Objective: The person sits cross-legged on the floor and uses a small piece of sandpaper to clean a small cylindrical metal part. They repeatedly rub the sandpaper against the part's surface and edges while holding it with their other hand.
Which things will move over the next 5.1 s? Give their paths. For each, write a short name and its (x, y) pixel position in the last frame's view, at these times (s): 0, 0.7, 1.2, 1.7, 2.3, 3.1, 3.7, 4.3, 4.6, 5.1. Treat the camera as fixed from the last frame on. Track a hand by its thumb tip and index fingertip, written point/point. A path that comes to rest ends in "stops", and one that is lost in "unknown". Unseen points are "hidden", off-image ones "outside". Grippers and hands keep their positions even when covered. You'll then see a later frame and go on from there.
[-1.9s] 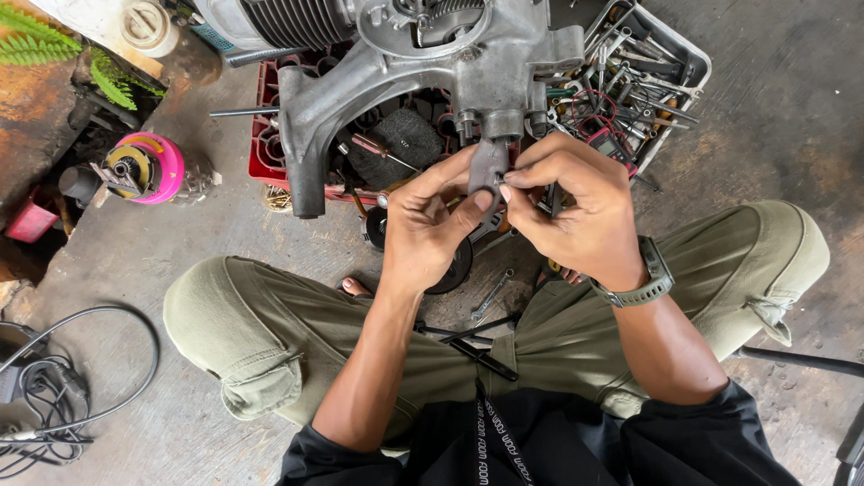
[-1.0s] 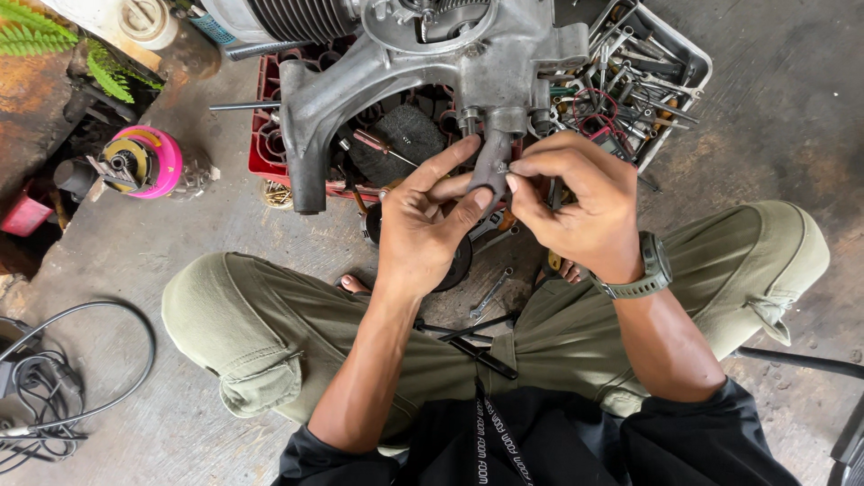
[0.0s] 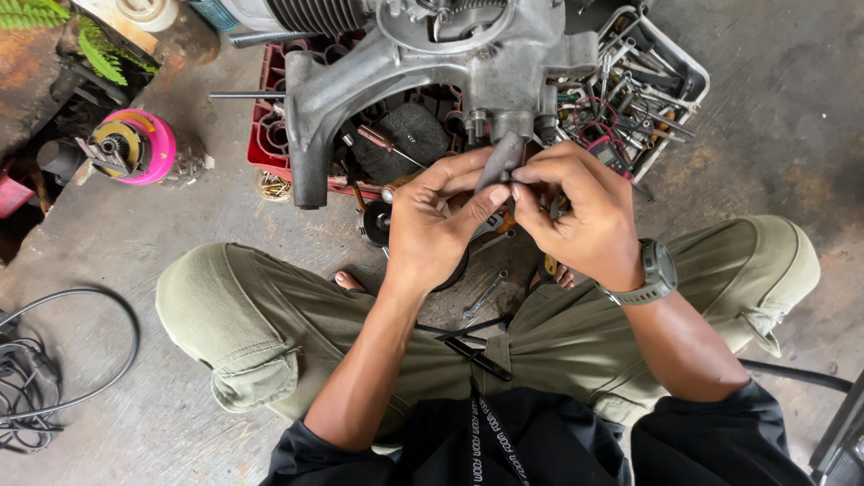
right hand: (515, 177)/(516, 174) (526, 196)/(539, 194) (518, 200)/(528, 199) (520, 196)/(532, 194) (521, 202)/(533, 201) (519, 204)/(530, 202) (522, 200)/(535, 198) (525, 178)/(531, 171) (528, 179)/(531, 171) (525, 186)/(521, 181)

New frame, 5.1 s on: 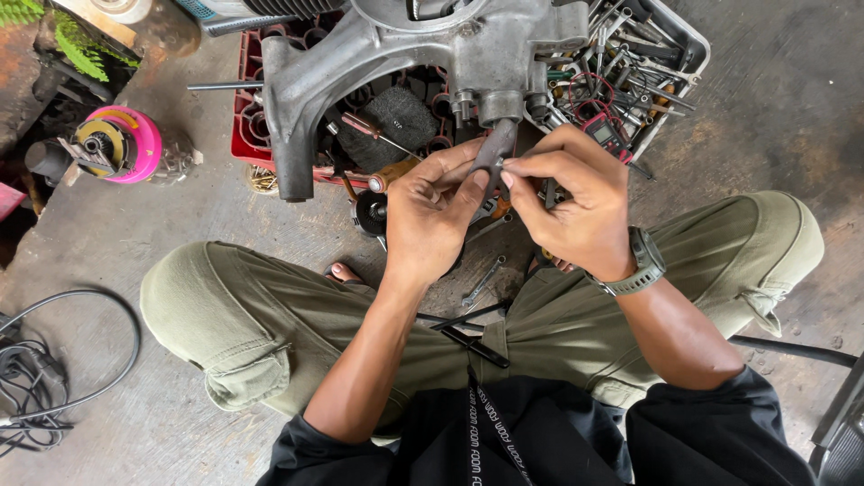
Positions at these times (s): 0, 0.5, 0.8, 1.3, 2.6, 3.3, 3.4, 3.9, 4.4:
right hand: (511, 168)/(506, 163) (513, 169)/(504, 165) (515, 165)/(508, 163) (512, 171)/(505, 167) (529, 164)/(519, 155) (522, 164)/(515, 158) (523, 165)/(516, 156) (517, 165)/(512, 161) (517, 161)/(515, 155)

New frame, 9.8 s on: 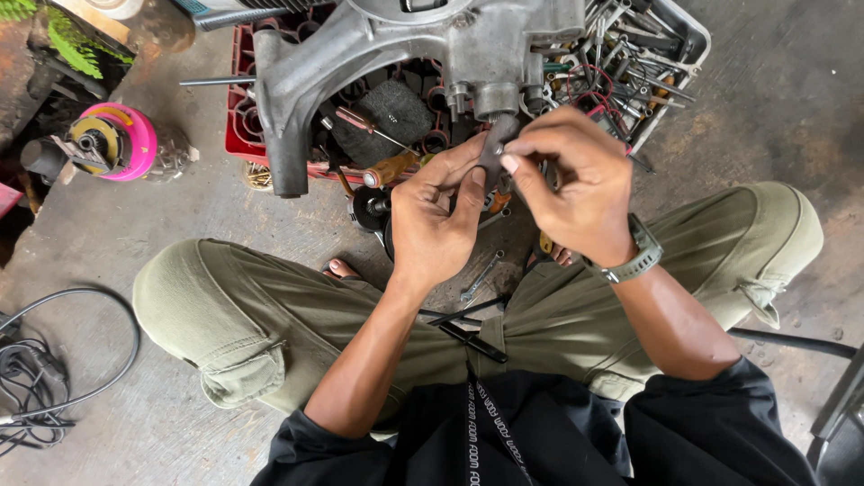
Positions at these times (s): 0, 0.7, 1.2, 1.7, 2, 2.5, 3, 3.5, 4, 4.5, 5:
right hand: (519, 151)/(509, 145) (510, 156)/(502, 149) (514, 153)/(507, 149) (516, 157)/(506, 152) (515, 147)/(513, 143) (508, 164)/(514, 152) (509, 160)/(517, 159) (514, 159)/(512, 143) (519, 159)/(515, 162) (515, 158)/(519, 166) (515, 163)/(517, 174)

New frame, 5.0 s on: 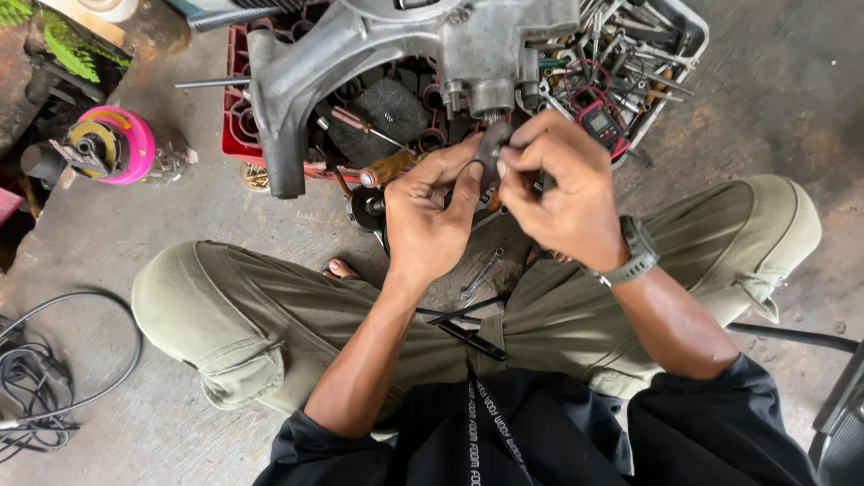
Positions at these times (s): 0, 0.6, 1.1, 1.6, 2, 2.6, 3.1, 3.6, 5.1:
small cylindrical metal part: (498, 154) (498, 155) (501, 151) (499, 154) (497, 157) (499, 150) (499, 150) (511, 142) (507, 151)
right hand: (511, 163)/(513, 173) (512, 162)/(511, 171) (511, 153)/(514, 161) (514, 157)/(515, 168) (511, 164)/(512, 173) (511, 156)/(510, 145) (512, 157)/(510, 145) (521, 146)/(520, 137) (523, 141)/(516, 139)

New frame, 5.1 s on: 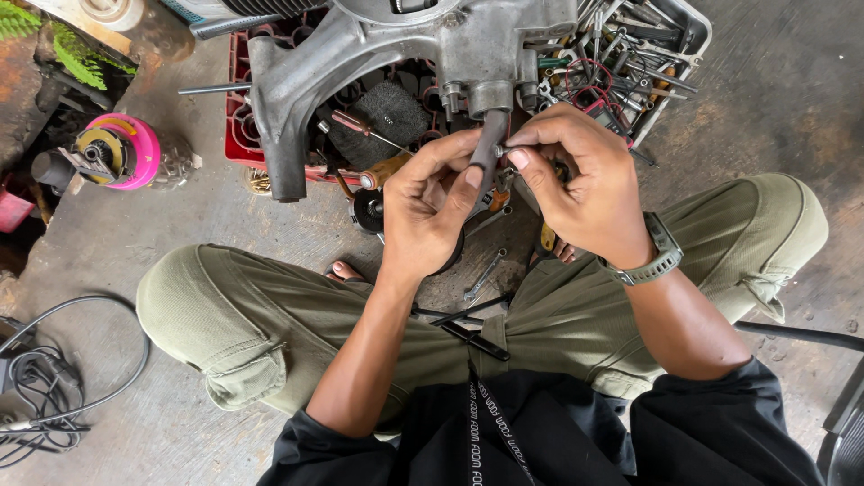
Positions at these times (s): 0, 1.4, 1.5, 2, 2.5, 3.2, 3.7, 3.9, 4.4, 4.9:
small gray piece of sandpaper: (487, 151) (498, 179) (498, 186) (476, 170) (493, 188) (489, 173) (487, 174) (483, 173) (495, 182) (483, 179)
small cylindrical metal part: (502, 151) (503, 180) (503, 183) (516, 169) (508, 171) (507, 164) (502, 162) (501, 165) (502, 163) (492, 167)
left hand: (480, 166)/(481, 133) (500, 188)/(507, 171) (500, 191)/(508, 176) (462, 171)/(476, 145) (485, 178)/(494, 155) (494, 183)/(489, 162) (485, 180)/(490, 144) (488, 182)/(489, 146) (481, 163)/(488, 152) (473, 161)/(483, 153)
right hand: (518, 141)/(511, 139) (515, 167)/(508, 171) (513, 170)/(509, 172) (533, 158)/(528, 153) (519, 162)/(515, 160) (521, 159)/(515, 153) (513, 162)/(513, 157) (515, 160)/(513, 155) (514, 155)/(515, 152) (502, 155)/(503, 156)

